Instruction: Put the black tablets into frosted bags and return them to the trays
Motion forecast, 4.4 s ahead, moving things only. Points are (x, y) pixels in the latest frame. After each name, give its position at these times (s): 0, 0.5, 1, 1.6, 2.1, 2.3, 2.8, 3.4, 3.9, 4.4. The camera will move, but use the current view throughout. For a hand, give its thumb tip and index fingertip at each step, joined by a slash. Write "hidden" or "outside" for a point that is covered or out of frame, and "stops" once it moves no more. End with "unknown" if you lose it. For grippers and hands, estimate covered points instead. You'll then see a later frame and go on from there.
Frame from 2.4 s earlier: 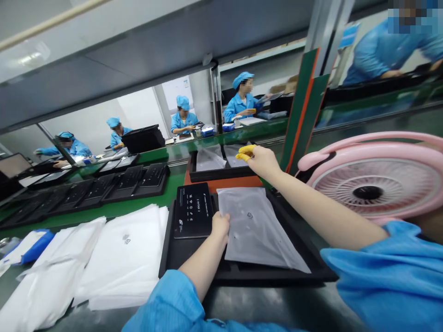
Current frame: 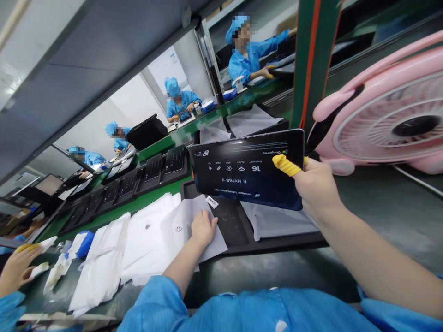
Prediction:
black tablet: (280, 219) (280, 219) (280, 219) (280, 219) (280, 219) (280, 219) (280, 219) (280, 219) (280, 219) (239, 145)
frosted bag: (280, 219) (280, 219) (280, 219) (280, 219) (280, 219) (280, 219) (280, 219) (280, 219) (280, 219) (240, 143)
black tablet: (248, 172) (235, 197) (221, 210) (203, 212) (205, 193) (194, 193) (206, 203) (206, 202) (212, 213) (181, 173)
frosted bag: (190, 231) (197, 232) (181, 213) (189, 214) (197, 202) (195, 200) (206, 204) (204, 198) (212, 211) (181, 171)
black foam tray: (246, 224) (246, 224) (246, 224) (246, 224) (246, 224) (246, 224) (246, 224) (246, 224) (244, 212) (210, 167)
left hand: (216, 219)/(210, 219) (190, 210)/(196, 216) (187, 203)/(187, 212) (226, 199)/(220, 206) (180, 188)/(173, 192) (175, 190)/(174, 188) (183, 199)/(184, 198) (183, 201)/(183, 198) (186, 220)/(184, 219) (159, 189)/(159, 189)
right hand: (272, 162)/(276, 161) (254, 195)/(258, 201) (232, 207)/(237, 213) (222, 204)/(228, 212) (216, 173)/(218, 176) (217, 179)/(226, 175) (215, 171)/(221, 168) (222, 125)/(225, 130) (275, 251)/(262, 260) (231, 186)/(229, 185)

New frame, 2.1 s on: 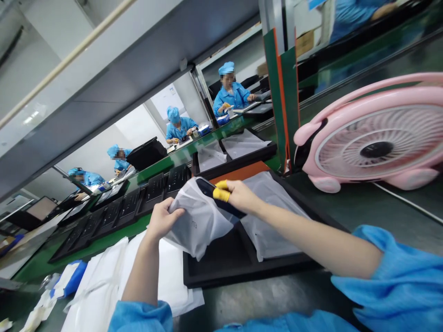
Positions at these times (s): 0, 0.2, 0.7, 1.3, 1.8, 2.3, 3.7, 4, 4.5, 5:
black tablet: (273, 226) (273, 226) (273, 226) (273, 226) (273, 226) (234, 166) (241, 138) stops
frosted bag: (273, 226) (273, 226) (273, 226) (273, 226) (273, 226) (235, 164) (241, 137) stops
black tablet: (206, 212) (196, 212) (208, 224) (207, 222) (214, 234) (182, 193) (211, 153) stops
frosted bag: (199, 221) (197, 219) (208, 224) (206, 218) (214, 233) (182, 191) (211, 152) stops
black foam tray: (246, 235) (246, 235) (246, 235) (246, 235) (246, 232) (210, 186) (229, 150) stops
black foam tray: (165, 189) (165, 189) (165, 189) (165, 189) (165, 189) (165, 189) (167, 186) (172, 197) (185, 228) (228, 226)
black tablet: hidden hidden hidden (177, 178) (177, 178) hidden (177, 173) (181, 186) (199, 210) (251, 195)
black tablet: hidden hidden hidden (156, 186) (156, 186) hidden (160, 181) (168, 182) (172, 203) (197, 207)
left hand: (182, 208)/(175, 212) (177, 210)/(175, 208) (185, 219)/(185, 218) (184, 221)/(184, 218) (188, 243)/(186, 242) (161, 209)/(160, 210) (186, 183)/(186, 184) (170, 214)/(170, 215) (181, 242)/(183, 239) (176, 259)/(175, 260)
right hand: (215, 192)/(217, 195) (217, 198)/(224, 194) (214, 190)/(220, 188) (218, 149)/(221, 154) (280, 273)/(269, 285) (230, 205)/(228, 204) (219, 198)/(230, 204) (219, 197)/(226, 201) (208, 221)/(206, 222) (277, 192)/(277, 187)

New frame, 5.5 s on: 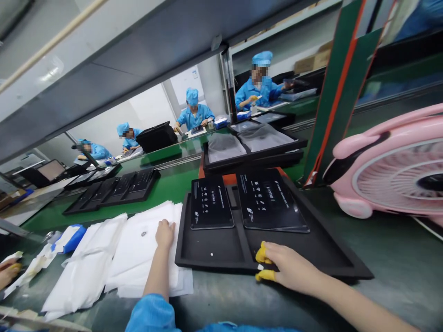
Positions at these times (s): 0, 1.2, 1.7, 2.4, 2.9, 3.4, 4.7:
black tablet: (270, 200) (274, 201) (313, 195) (230, 242) (242, 233) (245, 218) (259, 208)
frosted bag: (149, 247) (189, 244) (182, 244) (184, 242) (197, 225) (236, 219) (258, 208)
left hand: (170, 221)/(169, 223) (218, 242)/(209, 237) (195, 220)/(197, 229) (179, 211)/(178, 223) (249, 225)/(242, 238) (225, 210)/(220, 204) (233, 200)/(229, 197)
right hand: (255, 267)/(257, 265) (247, 164)/(258, 162) (315, 146)/(313, 154) (250, 241)/(251, 234) (254, 218)/(256, 218) (261, 208)/(264, 201) (298, 127)/(320, 135)

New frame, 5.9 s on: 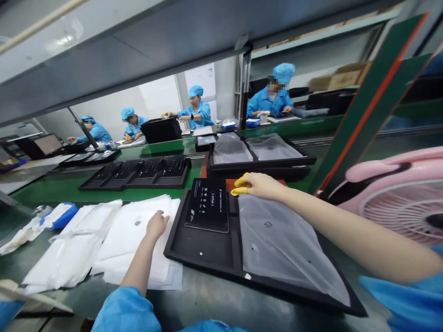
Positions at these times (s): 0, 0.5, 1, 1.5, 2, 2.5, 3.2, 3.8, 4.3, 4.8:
black tablet: (208, 205) (211, 207) (207, 198) (281, 196) (252, 216) (225, 235) (220, 223) (221, 207) (216, 214) (209, 224)
frosted bag: (137, 235) (134, 233) (142, 231) (186, 241) (185, 240) (184, 220) (214, 219) (223, 210) (219, 215) (210, 222)
left hand: (166, 217)/(163, 215) (160, 214)/(163, 221) (151, 210)/(154, 214) (203, 228)/(200, 230) (188, 219)/(189, 226) (197, 209)/(191, 220) (238, 210)/(235, 209) (196, 198)/(192, 197) (196, 203)/(192, 205) (188, 214)/(185, 210)
right hand: (233, 192)/(236, 188) (204, 178)/(209, 181) (197, 186)/(206, 176) (306, 197)/(309, 193) (265, 216)/(263, 218) (235, 236)/(235, 236) (233, 219)/(236, 222) (251, 180)/(255, 177) (203, 168)/(207, 160) unknown

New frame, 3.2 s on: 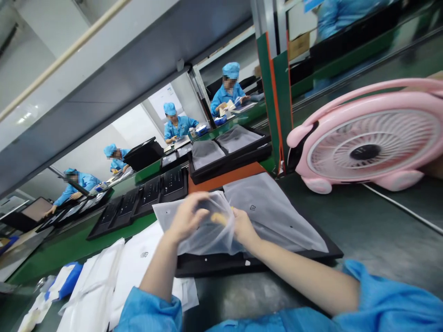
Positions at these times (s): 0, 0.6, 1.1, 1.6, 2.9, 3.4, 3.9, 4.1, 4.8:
black foam tray: (239, 240) (239, 240) (239, 240) (233, 232) (225, 149) stops
black tablet: (267, 214) (267, 214) (267, 214) (267, 214) (236, 132) (233, 136) (233, 137) (235, 137) (237, 134)
frosted bag: (269, 214) (269, 214) (269, 214) (269, 214) (239, 132) stops
black tablet: (201, 226) (201, 211) (201, 219) (206, 230) (207, 152) (205, 151) stops
frosted bag: (194, 224) (204, 213) (203, 218) (206, 227) (207, 151) (205, 150) (206, 148) stops
left hand: (209, 208)/(210, 208) (180, 211)/(179, 211) (182, 215)/(181, 218) (184, 227)/(181, 225) (191, 167)/(188, 166) (193, 169)/(189, 172) (196, 169)/(189, 170) (201, 174)/(191, 172) (196, 169)/(190, 166)
right hand: (212, 217)/(219, 218) (216, 178)/(219, 175) (176, 183)/(178, 175) unknown

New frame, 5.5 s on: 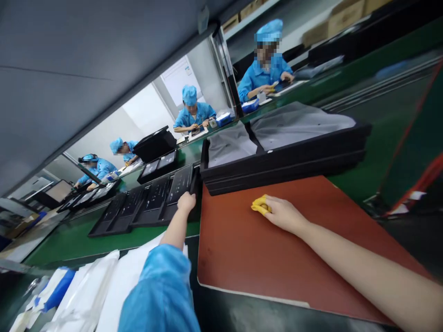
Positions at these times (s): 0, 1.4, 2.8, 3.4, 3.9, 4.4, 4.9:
black foam tray: (166, 198) outside hidden hidden hidden hidden hidden
black tablet: (180, 185) (319, 250) (309, 246) (323, 238) outside hidden outside
frosted bag: hidden (140, 320) (138, 318) (130, 326) outside outside outside
black tablet: (156, 194) (213, 256) (215, 250) stops
left hand: (195, 195)/(193, 198) (154, 310)/(155, 293) (166, 274)/(166, 279) (147, 275)/(150, 280) (181, 330)/outside unknown
right hand: (258, 208)/(252, 208) outside (301, 284)/(303, 271) (270, 184)/(279, 183) (398, 238)/(440, 238) unknown

